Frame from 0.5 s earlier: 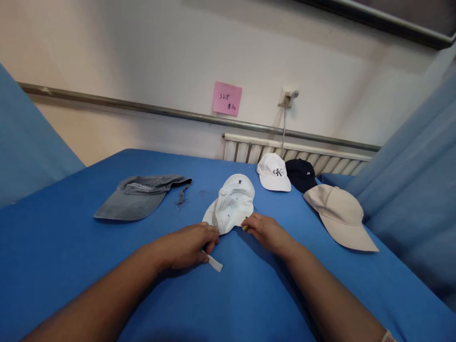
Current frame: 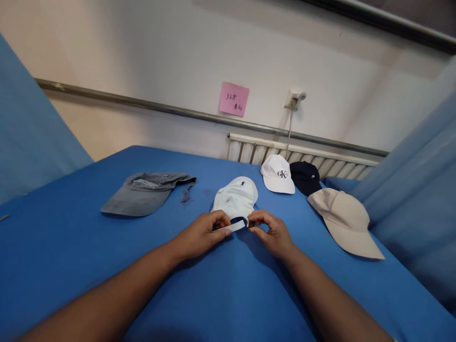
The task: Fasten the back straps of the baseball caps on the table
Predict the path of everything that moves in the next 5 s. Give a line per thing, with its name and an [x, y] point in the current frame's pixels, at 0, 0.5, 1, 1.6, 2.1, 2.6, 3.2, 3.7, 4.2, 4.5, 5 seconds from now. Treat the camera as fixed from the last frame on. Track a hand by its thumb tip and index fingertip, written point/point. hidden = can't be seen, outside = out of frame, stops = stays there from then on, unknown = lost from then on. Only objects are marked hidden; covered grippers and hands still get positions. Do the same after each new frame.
right hand: [252, 228]/[249, 221] [249, 232]/[249, 225] [248, 234]/[246, 228] [248, 235]/[246, 230] [250, 236]/[245, 231] [248, 237]/[245, 232] [248, 238]/[244, 234] [247, 238]/[243, 235] [245, 240]/[244, 236] [246, 239]/[244, 235] [243, 240]/[241, 235]

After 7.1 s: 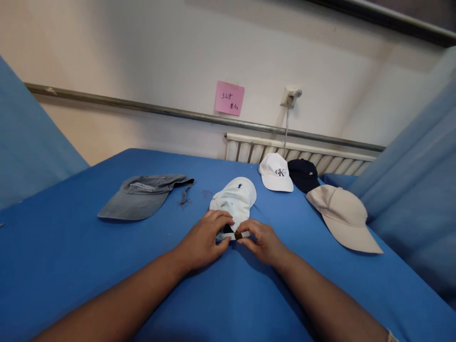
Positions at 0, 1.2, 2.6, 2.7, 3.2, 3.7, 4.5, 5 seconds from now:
left hand: [227, 239]/[237, 226] [234, 229]/[234, 227] [228, 234]/[228, 233] [227, 230]/[226, 230] [232, 230]/[232, 231] [230, 228]/[227, 230] [228, 226]/[227, 229] [229, 236]/[228, 234]
right hand: [240, 240]/[237, 237] [236, 217]/[238, 222] [243, 212]/[246, 222] [247, 210]/[247, 221] [242, 218]/[242, 217] [238, 228]/[237, 216] [234, 228]/[235, 219] [237, 222]/[238, 232]

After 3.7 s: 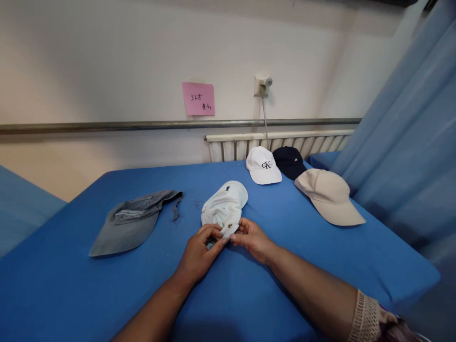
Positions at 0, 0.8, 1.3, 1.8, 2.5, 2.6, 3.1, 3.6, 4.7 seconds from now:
right hand: [231, 238]/[230, 225] [228, 239]/[228, 228] [230, 232]/[234, 239] [231, 229]/[232, 233] [232, 228]/[230, 237] [229, 235]/[227, 237] [225, 239]/[223, 229] [230, 235]/[226, 230] [224, 238]/[226, 231]

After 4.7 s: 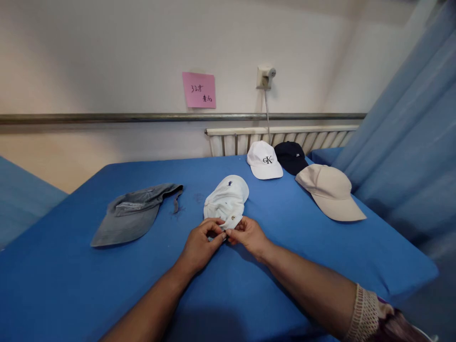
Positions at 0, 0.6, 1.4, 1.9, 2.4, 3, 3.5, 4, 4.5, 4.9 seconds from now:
pale blue baseball cap with small dark logo: [227, 201] [227, 201] [227, 202] [227, 203] [223, 199] [221, 203] [220, 205] [220, 208] [220, 215] [220, 215]
left hand: [226, 233]/[224, 238] [225, 234]/[224, 240] [226, 236]/[226, 240] [233, 241]/[230, 226] [214, 222]/[217, 217] [207, 218]/[209, 217] [215, 231]/[222, 220] [221, 236]/[220, 233] [221, 252]/[227, 256] [222, 242]/[223, 240]
right hand: [224, 231]/[226, 225] [223, 230]/[228, 225] [224, 231]/[229, 222] [226, 227]/[230, 223] [233, 222]/[235, 212] [225, 221]/[222, 212] [226, 227]/[218, 226] [226, 234]/[226, 239] [236, 236]/[234, 238] [233, 244]/[234, 236]

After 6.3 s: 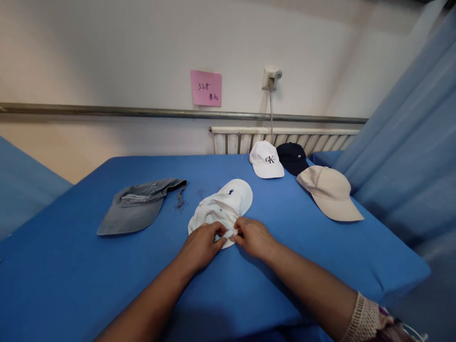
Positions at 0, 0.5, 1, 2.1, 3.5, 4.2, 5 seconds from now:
left hand: [225, 239]/[227, 235] [225, 233]/[224, 236] [223, 224]/[221, 223] [226, 233]/[227, 231] [223, 227]/[225, 223] [219, 223]/[216, 229] [221, 219]/[217, 232]
right hand: [234, 238]/[235, 231] [233, 233]/[235, 229] [235, 226]/[236, 226] [235, 226]/[237, 226] [239, 217]/[238, 213] [227, 227]/[225, 225] [232, 221]/[228, 221]

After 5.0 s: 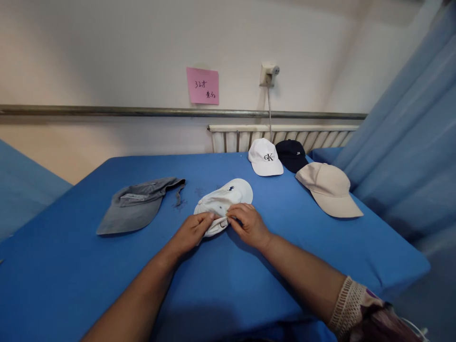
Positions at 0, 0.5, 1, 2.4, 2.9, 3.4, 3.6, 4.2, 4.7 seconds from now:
pale blue baseball cap with small dark logo: [224, 203] [225, 203] [225, 203] [233, 207] [231, 207] [230, 208] [234, 207] [235, 210] [234, 212]
right hand: [229, 219]/[226, 219] [230, 227]/[227, 229] [229, 234]/[227, 228] [232, 245]/[233, 241] [232, 236]/[236, 236] [229, 235]/[233, 225] [229, 231]/[231, 222] [234, 232]/[230, 223] [238, 218]/[237, 208]

